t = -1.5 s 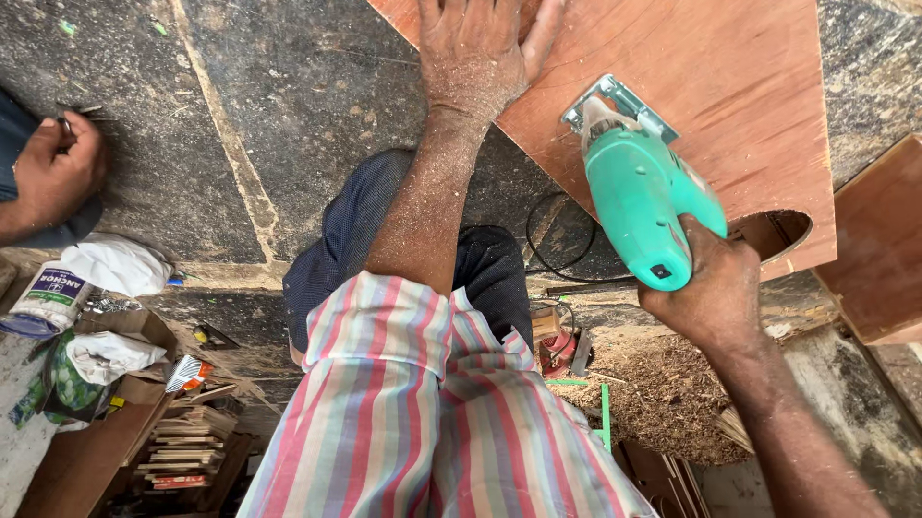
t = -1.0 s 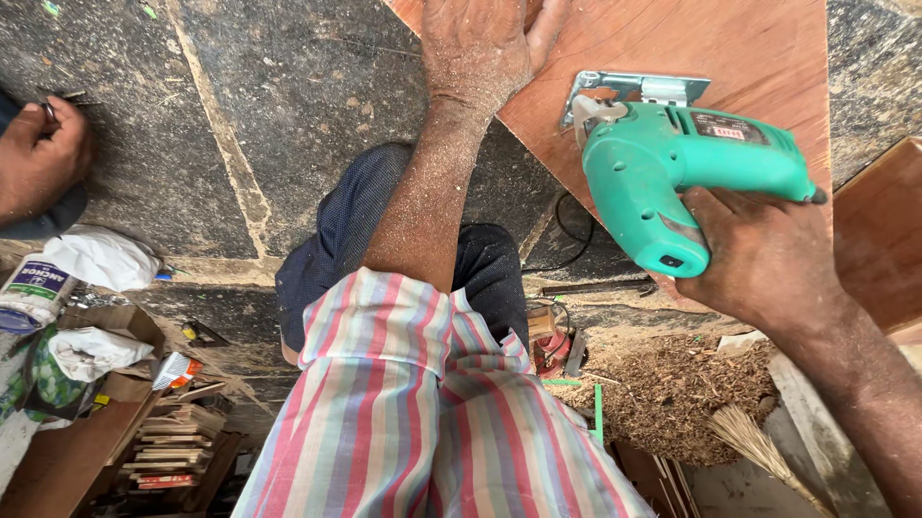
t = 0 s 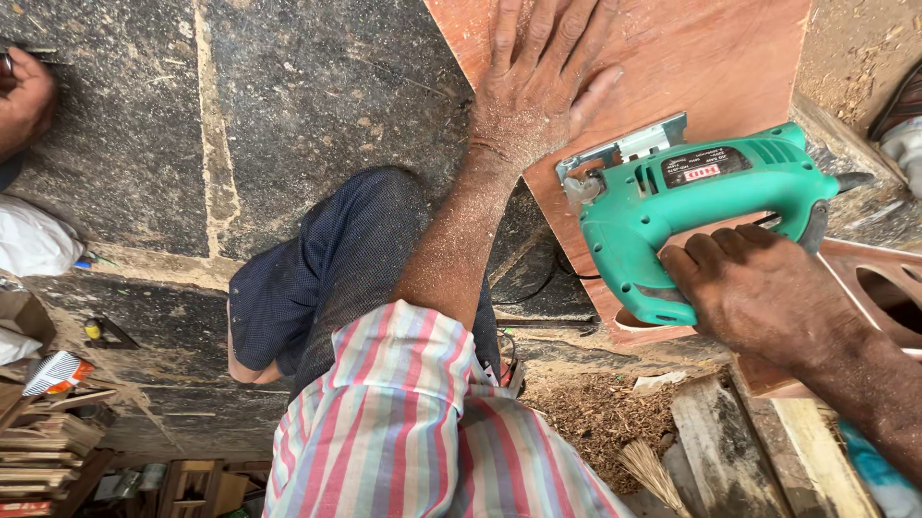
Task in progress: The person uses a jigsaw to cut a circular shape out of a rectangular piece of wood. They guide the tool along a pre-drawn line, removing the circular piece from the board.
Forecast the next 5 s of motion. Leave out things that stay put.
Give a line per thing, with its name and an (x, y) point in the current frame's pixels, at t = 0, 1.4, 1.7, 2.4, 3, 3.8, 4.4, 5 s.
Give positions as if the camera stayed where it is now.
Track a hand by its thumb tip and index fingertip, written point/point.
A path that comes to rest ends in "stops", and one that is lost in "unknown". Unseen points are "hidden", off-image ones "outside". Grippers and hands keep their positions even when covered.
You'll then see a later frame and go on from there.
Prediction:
teal electric jigsaw: (689, 204) (679, 498) (643, 508) (588, 504) (569, 450) (559, 433) (566, 432) (566, 422)
long plywood box with round hole: (634, 79) outside outside outside outside outside outside outside
left hand: (605, 74)/outside (663, 68)/outside unknown
right hand: (697, 285)/(682, 254) outside outside (555, 506)/(565, 506) (540, 464)/(551, 464) (528, 445)/(537, 448) (537, 442)/(545, 443) (539, 436)/(548, 435)

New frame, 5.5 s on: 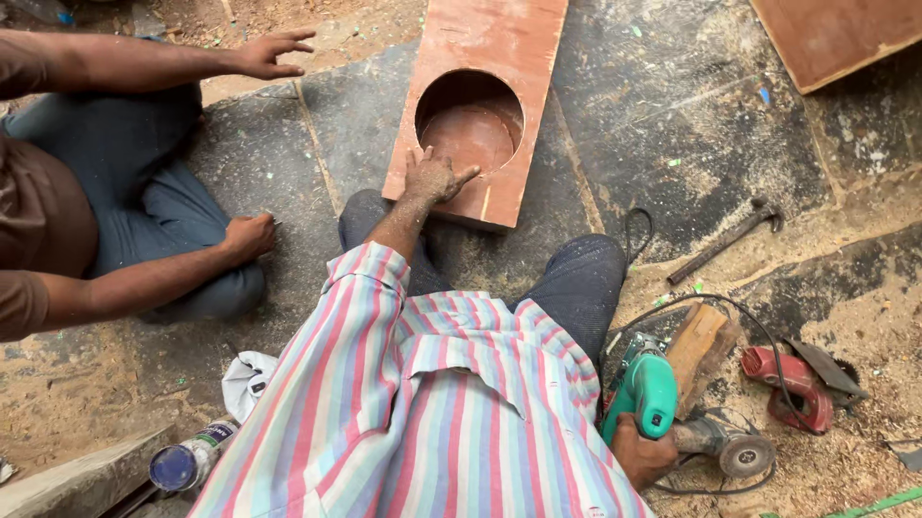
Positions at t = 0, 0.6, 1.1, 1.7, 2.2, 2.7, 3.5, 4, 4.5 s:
teal electric jigsaw: (644, 390) (628, 370) (624, 366) (605, 338) (602, 360) (596, 351) (508, 131) (526, 143) (503, 100)
long plywood box with round hole: (487, 58) (418, 96) (403, 91) (346, 95) (334, 53) (371, 103) (431, 156) (451, 194) (434, 156)
left hand: (483, 175)/(454, 154) (508, 230)/(481, 176) (404, 168)/(394, 132) (370, 187)/(350, 145) (382, 122)/(364, 136) (312, 171)/(298, 184) (276, 190)/(293, 198) (265, 198)/(261, 192) (318, 186)/(320, 197)
right hand: (625, 413)/(640, 417) (613, 398)/(630, 397) (609, 392)/(626, 391) (593, 368)/(611, 364) (586, 389)/(601, 387) (581, 368)/(596, 362) (494, 156)/(511, 156) (512, 157)/(523, 159) (496, 119)/(506, 123)

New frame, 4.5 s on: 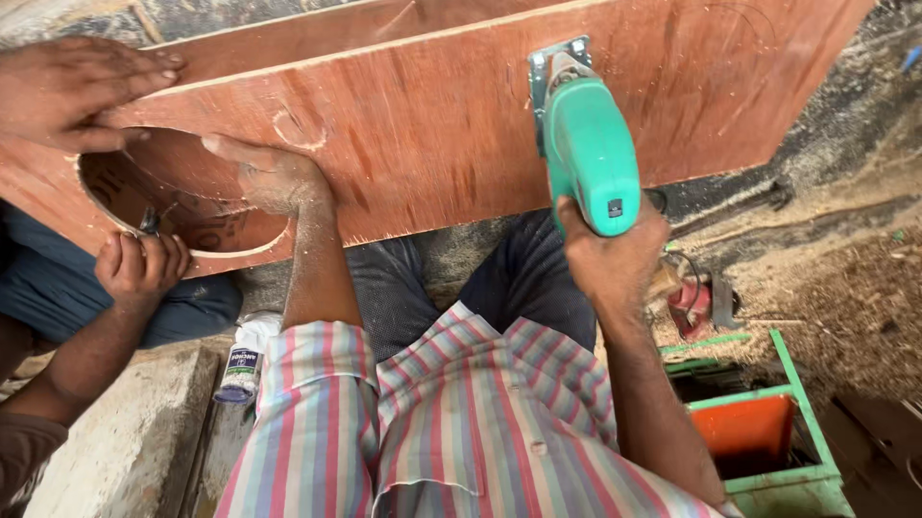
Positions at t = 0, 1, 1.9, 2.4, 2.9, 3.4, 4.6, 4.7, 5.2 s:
teal electric jigsaw: (585, 144) (621, 201) (640, 176) (643, 163) (646, 154) (654, 135) (669, 98) (693, 93) (767, 262)
long plywood box with round hole: (425, 122) (433, 178) (437, 182) (428, 188) (424, 181) (421, 176) (423, 176) (427, 177) (439, 188)
left hand: (235, 202)/(246, 208) (245, 170)/(315, 185) (250, 178)/(319, 190) (262, 182)/(331, 204) (265, 181)/(334, 203) (273, 182)/(333, 206) (279, 178)/(342, 192) (277, 180)/(341, 192) (287, 175)/(337, 198)
right hand: (564, 213)/(585, 221) (642, 260)/(657, 237) (681, 249)/(677, 195) (686, 243)/(667, 194) (691, 239)/(667, 185) (718, 213)/(678, 181) (744, 167)/(693, 130) (773, 177)/(723, 127) (811, 329)/(822, 287)

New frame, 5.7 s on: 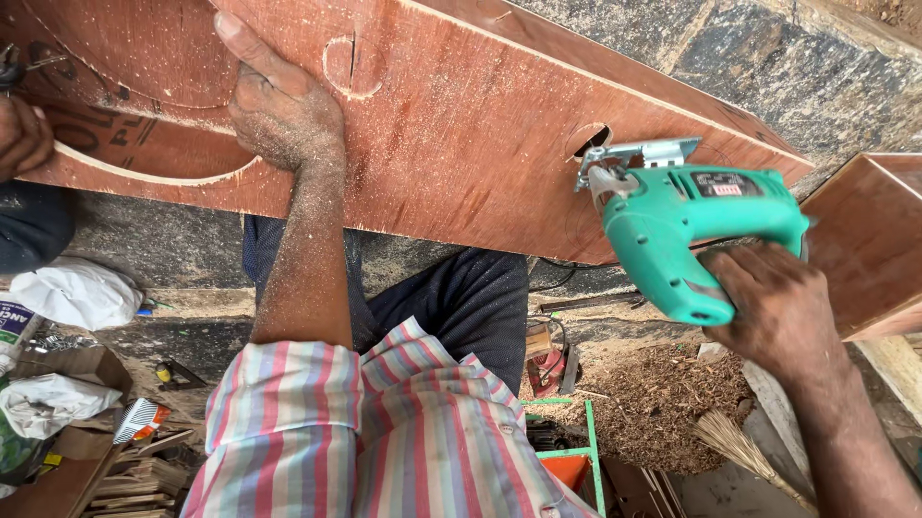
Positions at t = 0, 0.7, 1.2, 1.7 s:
teal electric jigsaw: (684, 224) (679, 202) (669, 205) (658, 208)
long plywood box with round hole: (425, 115) (436, 103) (437, 94) (435, 95)
right hand: (701, 292)/(709, 265) (701, 285)/(696, 233) (690, 283)/(689, 240) (678, 285)/(680, 244)

